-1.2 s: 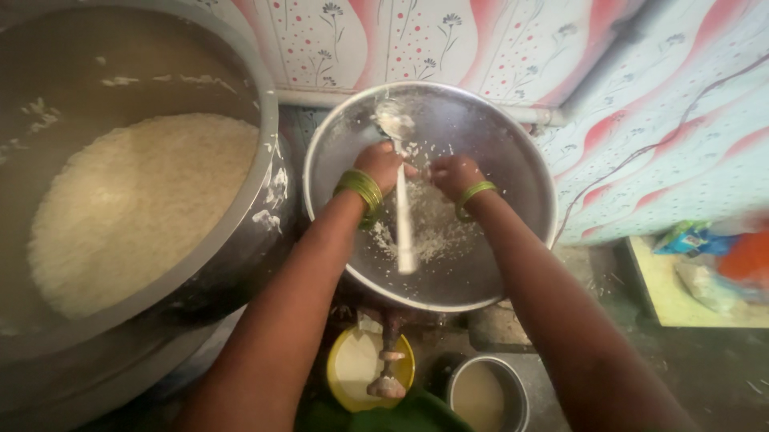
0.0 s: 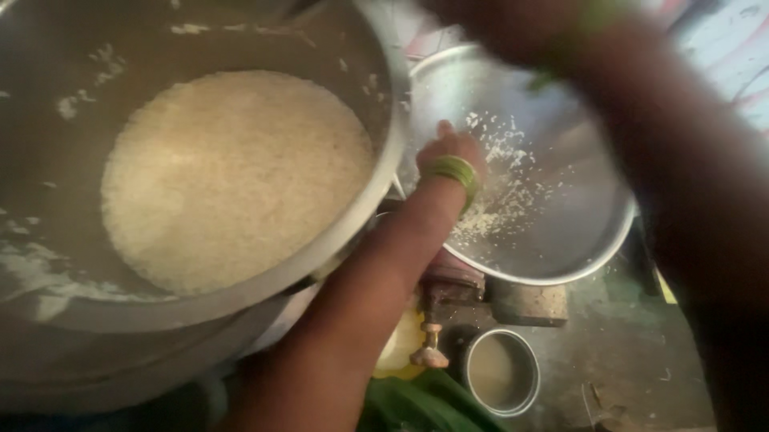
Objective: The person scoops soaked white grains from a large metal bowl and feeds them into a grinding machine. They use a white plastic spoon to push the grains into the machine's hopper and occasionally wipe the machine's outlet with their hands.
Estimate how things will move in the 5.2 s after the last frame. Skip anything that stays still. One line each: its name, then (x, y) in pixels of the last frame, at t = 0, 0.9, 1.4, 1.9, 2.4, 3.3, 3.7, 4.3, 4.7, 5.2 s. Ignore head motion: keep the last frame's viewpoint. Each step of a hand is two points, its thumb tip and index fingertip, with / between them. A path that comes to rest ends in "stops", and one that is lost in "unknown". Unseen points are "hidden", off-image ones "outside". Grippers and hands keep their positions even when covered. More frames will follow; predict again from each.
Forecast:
long-handled serving spoon: (300, 10) (242, 211) (531, 58) (482, 175) (464, 192) (469, 186) stops
left hand: (472, 151)/(458, 145) (484, 135)/(473, 124) (492, 132)/(485, 122) (487, 135)/(493, 145) (498, 155)/(495, 171) (500, 150)/(496, 163) (503, 154)/(498, 167) (502, 156)/(498, 167) (508, 165)/(503, 171) (503, 158)/(495, 166)
right hand: (350, 3)/(354, 6) (272, 195)/(291, 203) (543, 50)/(518, 56) (516, 167)/(499, 161) (509, 143)/(512, 118) (527, 133)/(534, 118) (523, 135)/(533, 123) (526, 137)/(533, 125) (507, 136)/(499, 134) (513, 153)/(506, 146)

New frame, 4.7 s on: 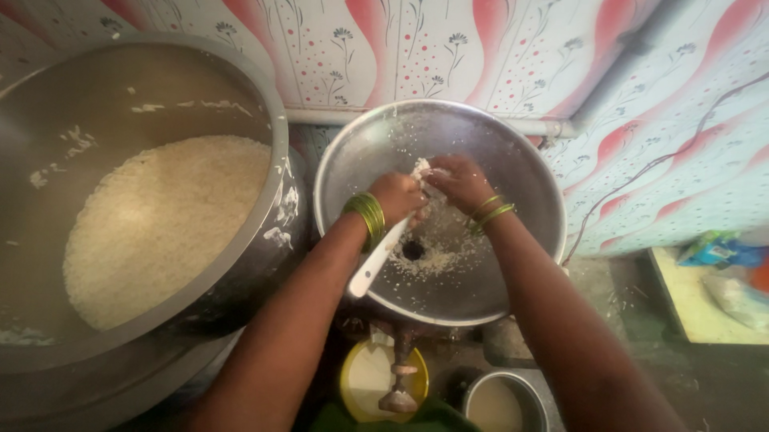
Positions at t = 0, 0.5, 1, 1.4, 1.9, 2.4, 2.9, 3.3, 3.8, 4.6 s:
long-handled serving spoon: (396, 228) (396, 226) (395, 227) (396, 227) (396, 227) (391, 219) (430, 188) (486, 225) (397, 237) (183, 265)
left hand: (423, 200)/(423, 205) (421, 194)/(418, 201) (420, 194)/(418, 203) (421, 194)/(418, 204) (420, 199)/(418, 206) (402, 179)/(406, 186) (397, 190)/(394, 197) (397, 185)/(383, 194) (396, 175)/(399, 171) (428, 213)/(430, 209)
right hand: (427, 173)/(423, 171) (444, 186)/(440, 180) (460, 176)/(457, 163) (456, 175)/(457, 168) (439, 181)/(424, 179) (447, 176)/(447, 174) (440, 210)/(441, 211) (475, 229)/(484, 229) (302, 68)/(325, 70) (182, 268)/(200, 267)

